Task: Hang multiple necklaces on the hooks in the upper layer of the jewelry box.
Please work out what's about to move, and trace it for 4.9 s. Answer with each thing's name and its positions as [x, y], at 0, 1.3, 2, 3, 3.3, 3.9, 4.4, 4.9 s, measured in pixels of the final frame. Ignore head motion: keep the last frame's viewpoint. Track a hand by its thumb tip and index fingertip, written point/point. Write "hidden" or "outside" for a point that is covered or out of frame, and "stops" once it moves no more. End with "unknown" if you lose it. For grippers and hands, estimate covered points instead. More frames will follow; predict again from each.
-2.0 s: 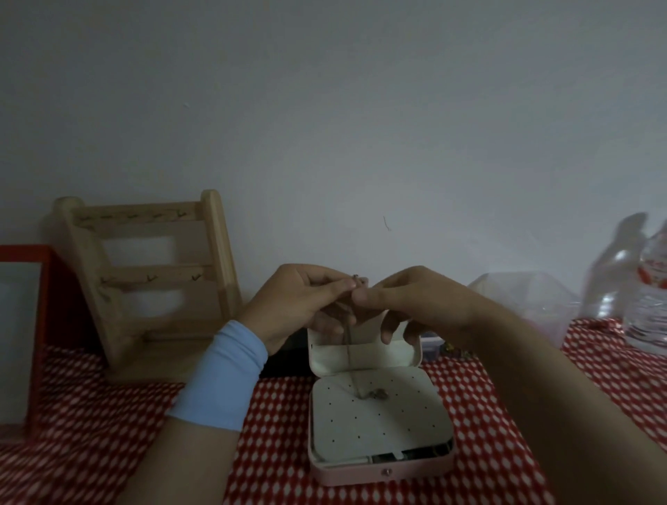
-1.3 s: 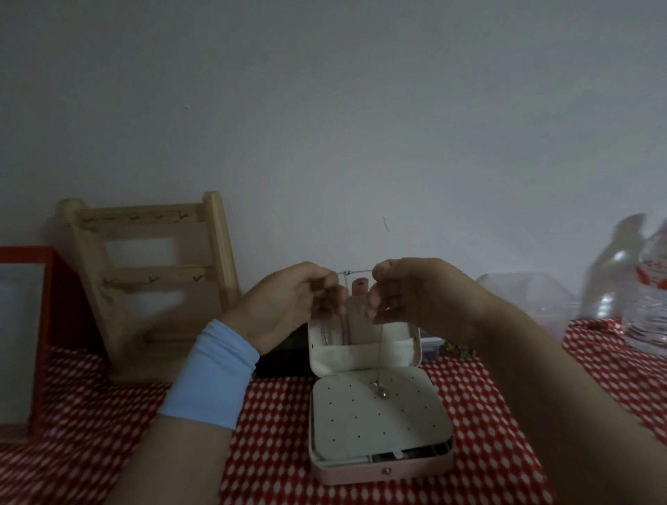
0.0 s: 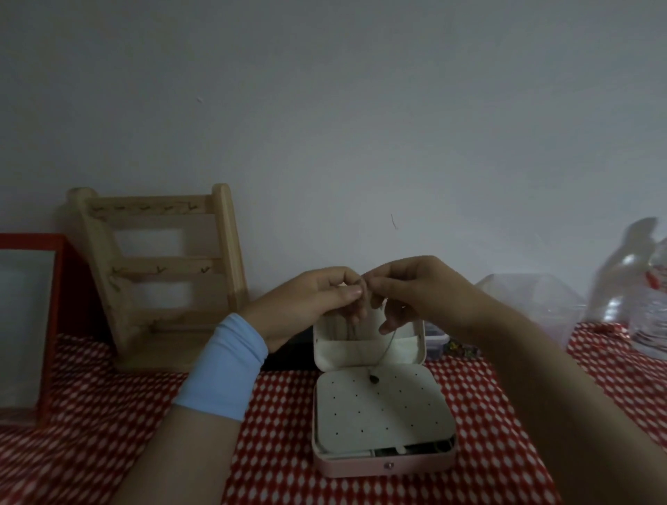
silver necklace with dark pendant: [381, 349] [377, 326] [374, 334] [375, 332] [373, 327] [369, 321] stops
left hand: [358, 290]/[368, 303] [351, 296]/[338, 327] [355, 324]/[352, 332] [356, 320]/[363, 325] [360, 329]/[371, 338] [357, 333]/[360, 343] [364, 337]/[363, 346] [476, 360]/[476, 356]
right hand: [372, 283]/[360, 291] [385, 292]/[392, 314] [390, 345]/[403, 337] [370, 314]/[385, 321] [387, 322]/[400, 318] [380, 342]/[375, 345] [370, 345]/[371, 342] [507, 373]/[493, 366]

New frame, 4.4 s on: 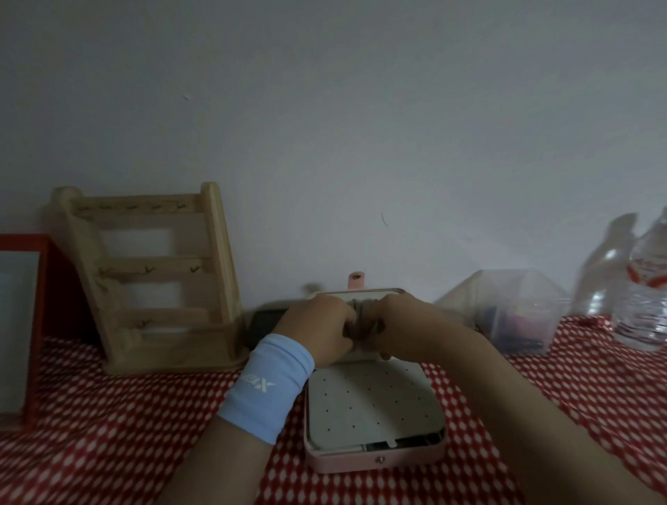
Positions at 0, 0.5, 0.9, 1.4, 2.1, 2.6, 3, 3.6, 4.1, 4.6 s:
thin chain necklace: hidden [595, 460] [584, 448] [612, 454] [453, 364] [402, 336] [368, 289] [377, 290] [370, 316] [369, 321]
left hand: [355, 334]/[354, 342] [464, 354]/[465, 350] [565, 445]/[542, 440] [552, 413]/[546, 417] [455, 326]/[461, 342] [398, 303]/[385, 320] [340, 251]/[342, 278] [372, 294]/[386, 269] [357, 279]/[370, 289] [362, 277]/[372, 290]
right hand: [361, 342]/[363, 339] [495, 366]/[481, 360] [604, 488]/[566, 442] [580, 433]/[565, 424] [457, 351]/[438, 345] [428, 300]/[449, 324] [411, 279]/[446, 299] [393, 284]/[386, 292] [368, 270]/[367, 285] [375, 283]/[376, 298]

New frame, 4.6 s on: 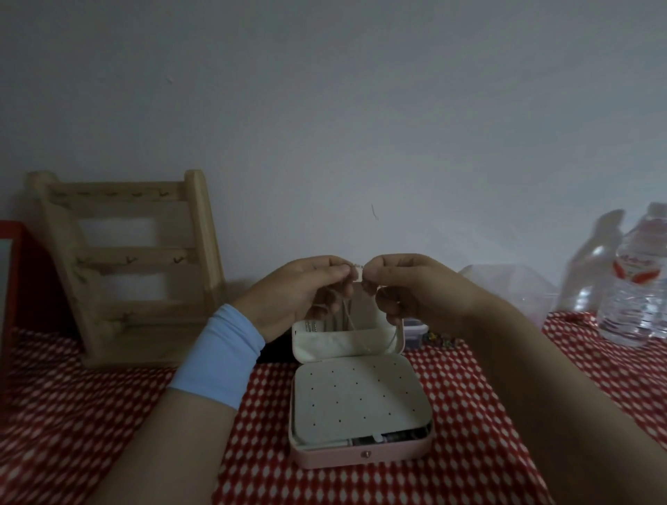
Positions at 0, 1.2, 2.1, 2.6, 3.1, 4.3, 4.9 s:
thin chain necklace: [356, 312] [354, 289] [364, 314] [361, 308] [362, 312] [356, 314] [369, 321]
left hand: [350, 268]/[360, 282] [349, 270]/[347, 283] [350, 314]/[344, 331] [353, 301]/[362, 311] [351, 319]/[354, 326] [352, 321]/[346, 329] [410, 463]/[398, 464]
right hand: [363, 275]/[364, 290] [382, 276]/[380, 293] [382, 322]/[398, 326] [366, 290]/[367, 286] [376, 298]/[364, 296] [360, 321]/[365, 319] [409, 465]/[392, 454]

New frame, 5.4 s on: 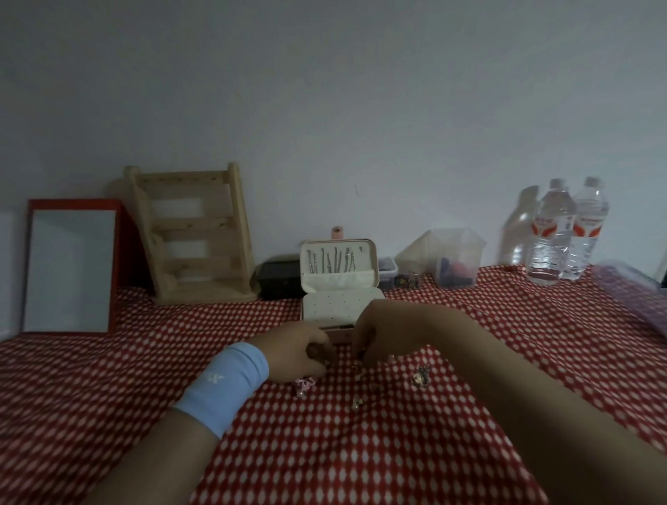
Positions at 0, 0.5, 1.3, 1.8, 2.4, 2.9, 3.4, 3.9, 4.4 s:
fine silver chain necklace: hidden hidden [405, 330] [380, 329] [374, 299] [377, 282] [383, 284] [379, 304] [394, 315]
left hand: [327, 367]/[336, 360] [361, 346]/[375, 336] [399, 327]/[404, 332] [381, 308]/[386, 314] [367, 273]/[382, 281] [363, 260]/[381, 263] [358, 283]/[378, 294] [367, 282]/[374, 296] [386, 295]/[391, 308]
right hand: [362, 359]/[350, 356] [412, 356]/[398, 352] [408, 315]/[404, 319] [387, 324]/[370, 322] [404, 315]/[382, 315] [389, 279]/[380, 288] [394, 264]/[394, 291] [407, 300]/[404, 310] [409, 306]/[406, 314]

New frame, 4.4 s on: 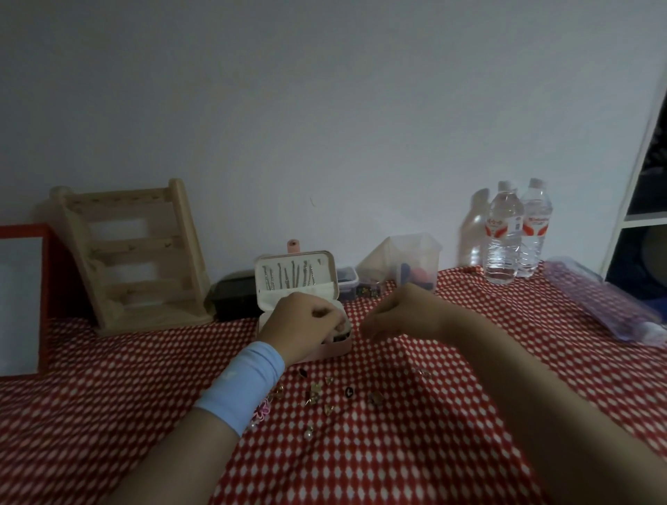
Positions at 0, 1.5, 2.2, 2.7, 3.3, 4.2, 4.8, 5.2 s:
fine silver chain necklace: [349, 331] [338, 291] [301, 234] [297, 279] [305, 302] [303, 244] [307, 246] [307, 236]
left hand: [339, 311]/[345, 324] [320, 258]/[317, 270] [285, 195]/[298, 190] [282, 228]/[273, 250] [320, 251]/[314, 266] [303, 232]/[311, 219] [305, 240]/[309, 248] [294, 232]/[297, 239]
right hand: [364, 321]/[361, 328] [370, 278]/[385, 299] [341, 233]/[316, 234] [342, 263]/[336, 266] [317, 269]/[314, 272] [322, 234]/[321, 251] [308, 249]/[301, 248] [321, 242]/[324, 252]

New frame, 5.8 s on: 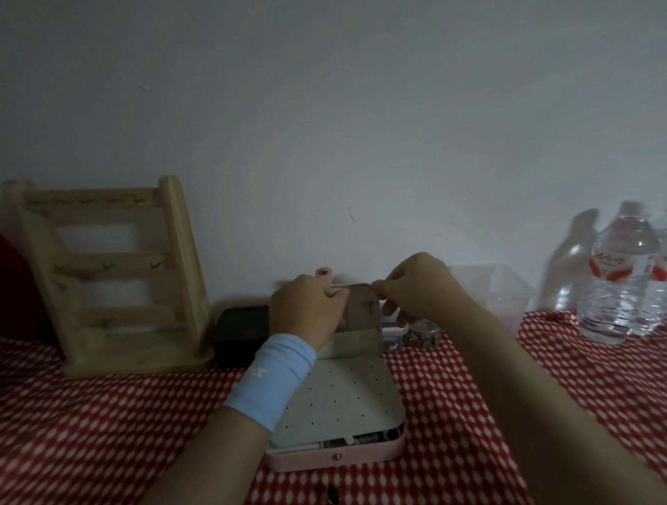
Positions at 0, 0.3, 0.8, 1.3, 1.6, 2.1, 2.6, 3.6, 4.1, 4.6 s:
fine silver chain necklace: [360, 292] [364, 303] [360, 292] [361, 293] [364, 310] [363, 314] [353, 309] [351, 314] [360, 314] [360, 314]
left hand: [342, 284]/[335, 300] [346, 292]/[330, 279] [346, 279]/[329, 301] [347, 280]/[331, 300] [346, 299]/[330, 285] [358, 295]/[354, 306] [345, 310]/[343, 319] [336, 321]/[329, 335] [286, 334]/[274, 326] [294, 382]/[294, 343]
right hand: [373, 283]/[383, 302] [375, 293]/[389, 309] [376, 282]/[387, 301] [375, 283]/[389, 300] [377, 307]/[395, 318] [375, 305]/[378, 310] [363, 298]/[356, 294] [360, 313]/[360, 314] [368, 322]/[380, 334] [361, 385]/[357, 351]

